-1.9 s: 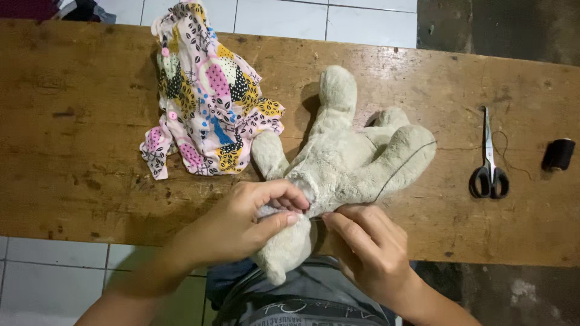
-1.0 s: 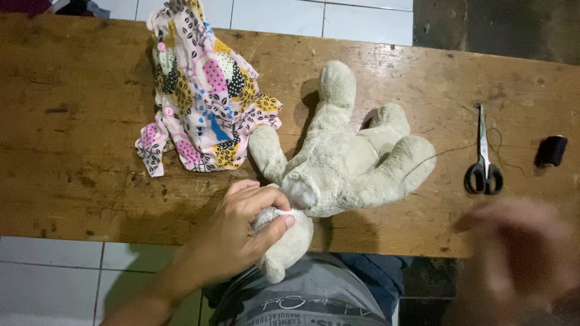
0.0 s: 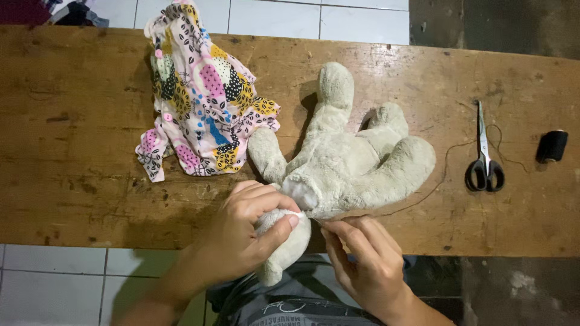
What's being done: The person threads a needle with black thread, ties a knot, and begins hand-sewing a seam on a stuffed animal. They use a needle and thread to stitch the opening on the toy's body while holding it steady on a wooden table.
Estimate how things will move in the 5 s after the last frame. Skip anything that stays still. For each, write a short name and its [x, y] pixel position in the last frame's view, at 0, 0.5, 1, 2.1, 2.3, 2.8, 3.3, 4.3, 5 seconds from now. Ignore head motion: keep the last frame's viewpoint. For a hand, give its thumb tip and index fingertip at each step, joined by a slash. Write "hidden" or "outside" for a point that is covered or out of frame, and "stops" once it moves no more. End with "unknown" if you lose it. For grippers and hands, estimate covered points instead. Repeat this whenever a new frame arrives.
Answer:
needle with black thread: [317, 222] [318, 218] [316, 221] [323, 221] [326, 221] [324, 219] [329, 220] [327, 221] [322, 219]
left hand: [295, 221]/[294, 215] [300, 224]/[298, 218] [299, 229]/[296, 221] [305, 223]/[310, 213] [309, 224]/[314, 214] [308, 222]/[315, 213] [312, 220]/[316, 209] [317, 225]/[315, 217] [317, 223]/[318, 215]
right hand: [327, 232]/[330, 222] [329, 229]/[331, 218] [327, 226]/[329, 220] [343, 235]/[330, 218] [346, 234]/[333, 217] [339, 230]/[330, 217] [339, 222]/[341, 217] [327, 226]/[333, 219] [321, 229]/[328, 218]

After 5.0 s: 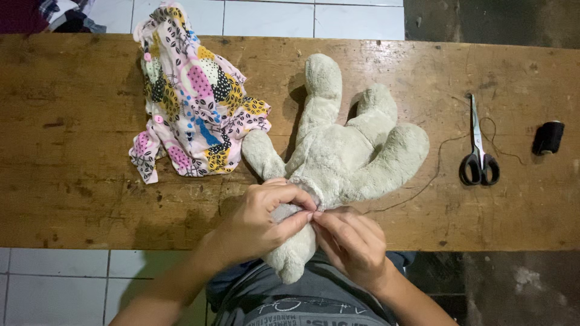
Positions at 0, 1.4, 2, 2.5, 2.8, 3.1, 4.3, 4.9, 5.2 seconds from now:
needle with black thread: [314, 215] [309, 230] [385, 208] outside [564, 119] [474, 116] [319, 220] stops
left hand: [309, 218]/[311, 210] [308, 212]/[307, 203] [317, 235]/[323, 221] [316, 231]/[313, 224] [314, 229]/[313, 225] [320, 214]/[323, 211] [290, 177]/[296, 174] [269, 174]/[265, 143] [303, 218]/[286, 207]
right hand: [314, 225]/[320, 213] [317, 243]/[314, 231] [401, 207]/[395, 203] outside outside [516, 109]/[508, 121] [320, 225]/[323, 220] stops

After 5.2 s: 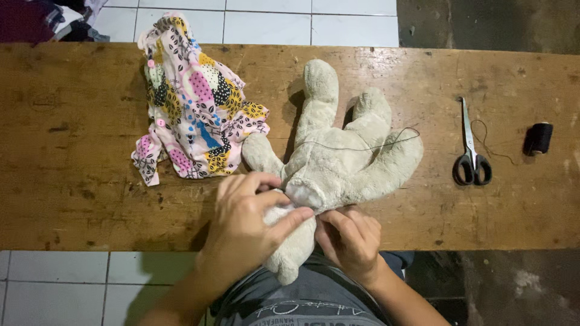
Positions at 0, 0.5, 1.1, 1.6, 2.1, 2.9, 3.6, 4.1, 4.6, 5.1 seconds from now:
needle with black thread: [316, 215] [318, 217] [332, 210] [320, 213] [326, 214] [320, 207] [307, 202] [339, 214] [344, 201] [323, 213]
left hand: [303, 214]/[286, 203] [312, 211]/[307, 208] [315, 210]/[311, 207] [316, 211]/[309, 208] [318, 215]/[315, 213] [315, 214]/[315, 212] [311, 213]/[305, 208] [337, 215]/[336, 208] [328, 203]/[337, 186] [316, 225]/[316, 217]
right hand: [318, 218]/[325, 214] [323, 222]/[328, 216] [340, 217]/[344, 208] [328, 218]/[326, 213] [331, 224]/[337, 217] [355, 222]/[353, 218] [360, 228]/[360, 215] [335, 235]/[334, 222] [334, 223]/[334, 217] [328, 222]/[331, 211]

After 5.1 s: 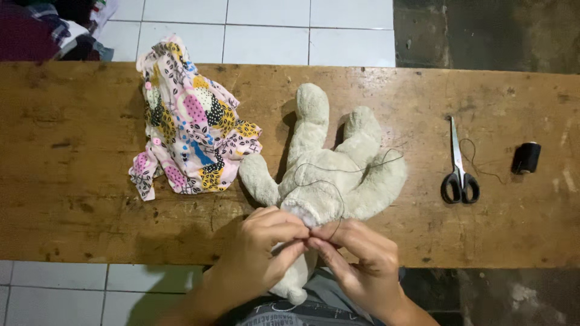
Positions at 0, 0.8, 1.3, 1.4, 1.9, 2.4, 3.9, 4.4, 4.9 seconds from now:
beige stuffed teddy bear: [318, 184] [309, 184] [302, 187] [301, 186] [306, 186] [305, 189] [307, 190] stops
needle with black thread: [311, 234] [302, 230] [289, 230] [288, 230] [292, 232] [293, 235] [300, 241] stops
left hand: [304, 245]/[304, 237] [296, 230]/[295, 224] [288, 227]/[276, 190] [287, 225]/[276, 192] [285, 230]/[287, 207] [285, 242]/[284, 216] [293, 251]/[292, 241] [284, 251]/[290, 241] [295, 250]/[290, 244]
right hand: [315, 242]/[318, 232] [311, 253]/[303, 244] [301, 245]/[287, 232] [301, 244]/[287, 231] [303, 242]/[297, 233] [300, 234]/[305, 226] [305, 244]/[305, 239] stops

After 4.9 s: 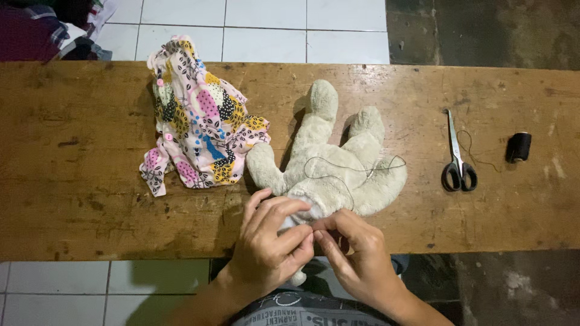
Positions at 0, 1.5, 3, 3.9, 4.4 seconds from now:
needle with black thread: [314, 229] [323, 226] [325, 227] [307, 214] [310, 214]
left hand: [308, 238]/[304, 232] [302, 232]/[299, 225] [317, 228]/[313, 222] [305, 224]/[318, 217] [311, 221]/[313, 220]
right hand: [319, 235]/[317, 230] [335, 235]/[333, 225] [338, 255]/[345, 252] [318, 190]/[317, 178] [332, 229]/[333, 217]

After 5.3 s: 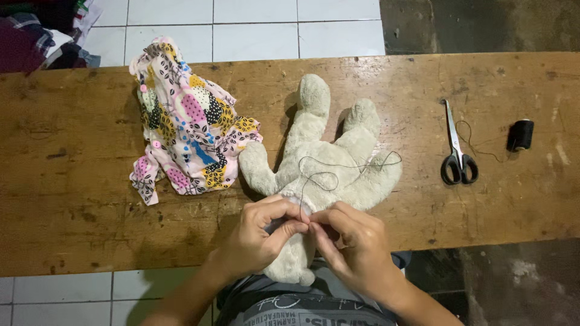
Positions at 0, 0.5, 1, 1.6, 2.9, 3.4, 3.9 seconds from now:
needle with black thread: [304, 220] [306, 220] [305, 221] [306, 218] [310, 220] [317, 218] [317, 218]
right hand: [314, 228]/[314, 221] [317, 228]/[318, 224] [314, 228]/[311, 219] [315, 223]/[314, 218] [316, 225]/[319, 221] [322, 218]/[323, 217] [325, 224]/[327, 219]

